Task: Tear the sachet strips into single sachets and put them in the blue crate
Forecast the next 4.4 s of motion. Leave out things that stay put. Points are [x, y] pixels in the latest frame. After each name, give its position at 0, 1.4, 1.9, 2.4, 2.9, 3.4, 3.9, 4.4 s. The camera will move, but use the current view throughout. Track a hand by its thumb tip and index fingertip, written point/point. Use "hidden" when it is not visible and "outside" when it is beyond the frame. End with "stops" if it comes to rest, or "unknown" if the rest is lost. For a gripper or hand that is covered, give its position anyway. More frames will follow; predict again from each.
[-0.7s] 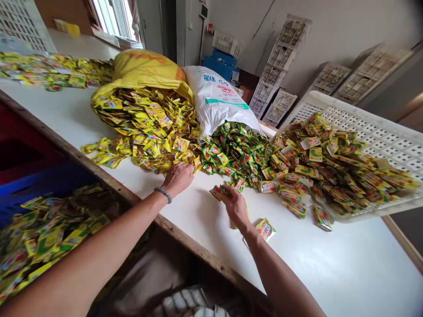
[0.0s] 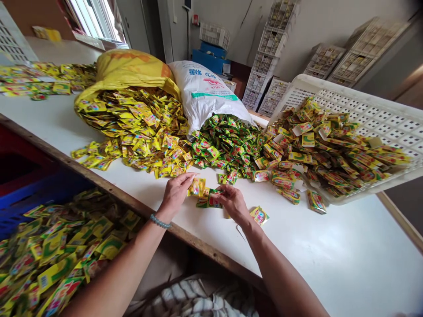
yellow sachet: [200, 187] [220, 201] [224, 199] [233, 197] [226, 199] [220, 205] [227, 196] [252, 186]
green watermelon sachet: [214, 199] [222, 228] [222, 228] [222, 230] [218, 201] [221, 199] [225, 196] [249, 190]
yellow sachet: [193, 188] [208, 190] stops
left hand: [197, 177]/[198, 174] [222, 202]/[215, 197] [226, 206]/[218, 200] [219, 230]/[215, 222] [223, 206]/[221, 197] [220, 200]/[216, 193] [230, 200]/[222, 184] [237, 192]/[232, 175]
right hand: [210, 193]/[215, 194] [224, 197]/[221, 204] [225, 197]/[223, 201] [232, 193]/[230, 194] [224, 197]/[227, 199] [224, 197]/[226, 200] [228, 193]/[229, 196] [247, 184]/[244, 182]

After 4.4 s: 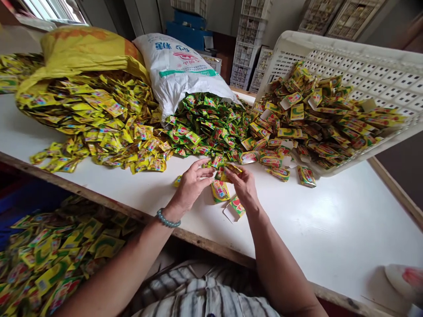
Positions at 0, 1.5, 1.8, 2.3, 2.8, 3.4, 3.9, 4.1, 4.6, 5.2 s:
small yellow-green carton: [220, 191] [207, 193] [207, 191] [204, 190] [208, 191] [208, 188] [207, 191] [206, 185] [204, 188] [204, 188]
yellow sachet: [231, 169] [219, 178] [220, 176] [218, 175] hidden hidden hidden hidden hidden hidden
left hand: [215, 178]/[210, 161] [216, 188]/[217, 182] [215, 187]/[216, 181] [213, 186]/[214, 180] [216, 187]/[217, 179] [216, 182]/[216, 174] [216, 185]/[217, 177] [214, 177]/[210, 169] [212, 177]/[209, 170] [210, 177]/[205, 172]
right hand: [224, 168]/[224, 167] [220, 180]/[222, 178] [219, 178]/[223, 174] [217, 180]/[223, 179] [217, 177]/[222, 185] [221, 170]/[224, 176] [213, 175]/[213, 179] [218, 171]/[217, 172] [214, 177]/[216, 168] [213, 176]/[213, 179]

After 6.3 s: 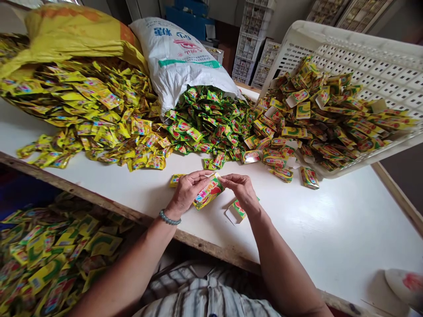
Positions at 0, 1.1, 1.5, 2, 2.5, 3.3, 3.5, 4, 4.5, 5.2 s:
small yellow-green carton: [208, 191] [206, 191] [206, 191] [202, 198] hidden hidden hidden hidden hidden hidden
small yellow-green carton: [237, 210] [237, 210] [237, 210] [237, 210] [228, 204] [115, 192] [133, 194] [173, 200] [172, 202] [176, 205]
yellow sachet: [176, 180] [176, 180] [176, 180] [176, 180] [176, 180] [176, 180] [186, 183] [199, 181] [196, 182] [193, 189]
green watermelon sachet: hidden hidden hidden hidden [173, 197] [173, 197] [173, 197] [173, 197] [173, 197] [201, 194]
left hand: [214, 179]/[215, 174] [215, 181]/[214, 175] [214, 177]/[213, 173] [211, 180]/[211, 176] [124, 199]/[119, 196] [138, 179]/[138, 178] [153, 181]/[154, 179] [187, 190]/[189, 184] [186, 191]/[189, 184] [190, 196]/[191, 189]
right hand: [219, 179]/[218, 181] [220, 188]/[215, 185] [219, 186]/[212, 184] [213, 181]/[209, 182] [228, 205]/[233, 193] [172, 180]/[184, 179] [182, 192]/[189, 180] [199, 180]/[205, 173] [199, 180]/[203, 174] [201, 186]/[203, 186]

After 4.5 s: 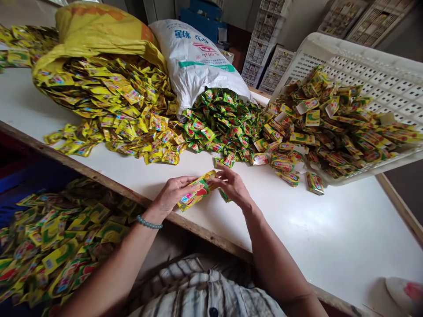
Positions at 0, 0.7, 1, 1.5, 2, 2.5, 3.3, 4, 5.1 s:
small yellow-green carton: [193, 194] [196, 196] [194, 196] [192, 193] [193, 190] [191, 189] [187, 192] [182, 186] [185, 194]
green watermelon sachet: [225, 195] [217, 189] [211, 187] hidden hidden hidden hidden hidden hidden
left hand: [203, 186]/[202, 180] [205, 190]/[204, 185] [205, 189]/[204, 185] [203, 187]/[204, 183] [203, 187]/[203, 180] [199, 184]/[201, 176] [197, 184]/[200, 176] [191, 174]/[189, 166] [195, 183]/[196, 176]
right hand: [213, 177]/[215, 171] [214, 182]/[215, 182] [211, 182]/[212, 174] [208, 174]/[213, 170] [207, 175]/[212, 180] [203, 176]/[207, 181] [201, 179]/[198, 187] [196, 177]/[197, 175] [200, 180]/[196, 183]

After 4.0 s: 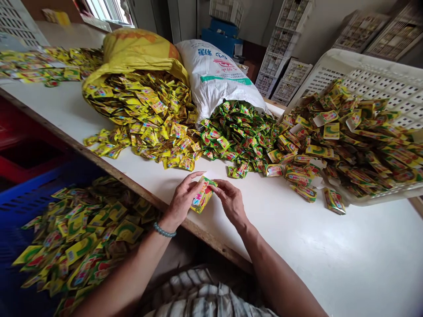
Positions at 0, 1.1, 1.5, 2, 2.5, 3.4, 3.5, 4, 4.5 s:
small yellow-green carton: [202, 195] [204, 203] [202, 202] [182, 202] hidden hidden hidden hidden hidden
green watermelon sachet: hidden hidden hidden hidden [233, 178] [233, 196] [233, 195] [237, 200] [246, 195]
green watermelon sachet: hidden hidden hidden hidden [222, 178] [225, 180] [225, 179] [229, 179] [213, 178]
left hand: [207, 183]/[204, 174] [210, 191]/[211, 184] [208, 188]/[209, 182] [185, 187]/[182, 182] [145, 172]/[141, 181] [232, 190]/[232, 187] [232, 188]/[232, 186] [240, 191]/[234, 186] [244, 190]/[236, 186]
right hand: [212, 185]/[211, 183] [215, 189]/[210, 191] [209, 193]/[205, 185] [216, 179]/[212, 172] [231, 180]/[232, 173] [234, 189]/[239, 191] [234, 189]/[239, 192] [238, 192]/[233, 195] [272, 166]/[272, 171]

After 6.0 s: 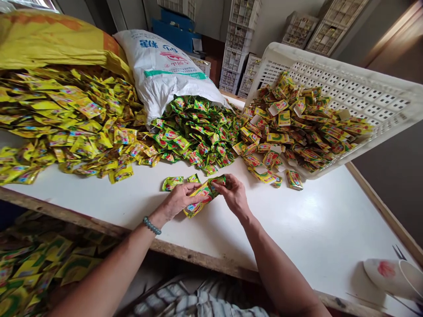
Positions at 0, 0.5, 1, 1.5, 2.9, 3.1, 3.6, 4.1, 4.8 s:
small yellow-green carton: [198, 200] [197, 203] [195, 201] [192, 200] [189, 202] [192, 201] stops
green watermelon sachet: [217, 183] [212, 187] [207, 185] hidden hidden hidden hidden hidden hidden
left hand: [209, 197]/[208, 190] [207, 196]/[210, 190] [205, 195]/[208, 185] [202, 191]/[203, 180] [197, 189]/[193, 182] [199, 190]/[199, 183] [200, 187]/[200, 181] stops
right hand: [214, 183]/[219, 185] [208, 190]/[208, 191] [207, 183]/[208, 188] [200, 184]/[196, 200] [197, 189]/[198, 187] [204, 187]/[200, 186] [197, 191]/[195, 189] [205, 187]/[202, 187] [198, 190]/[196, 184]

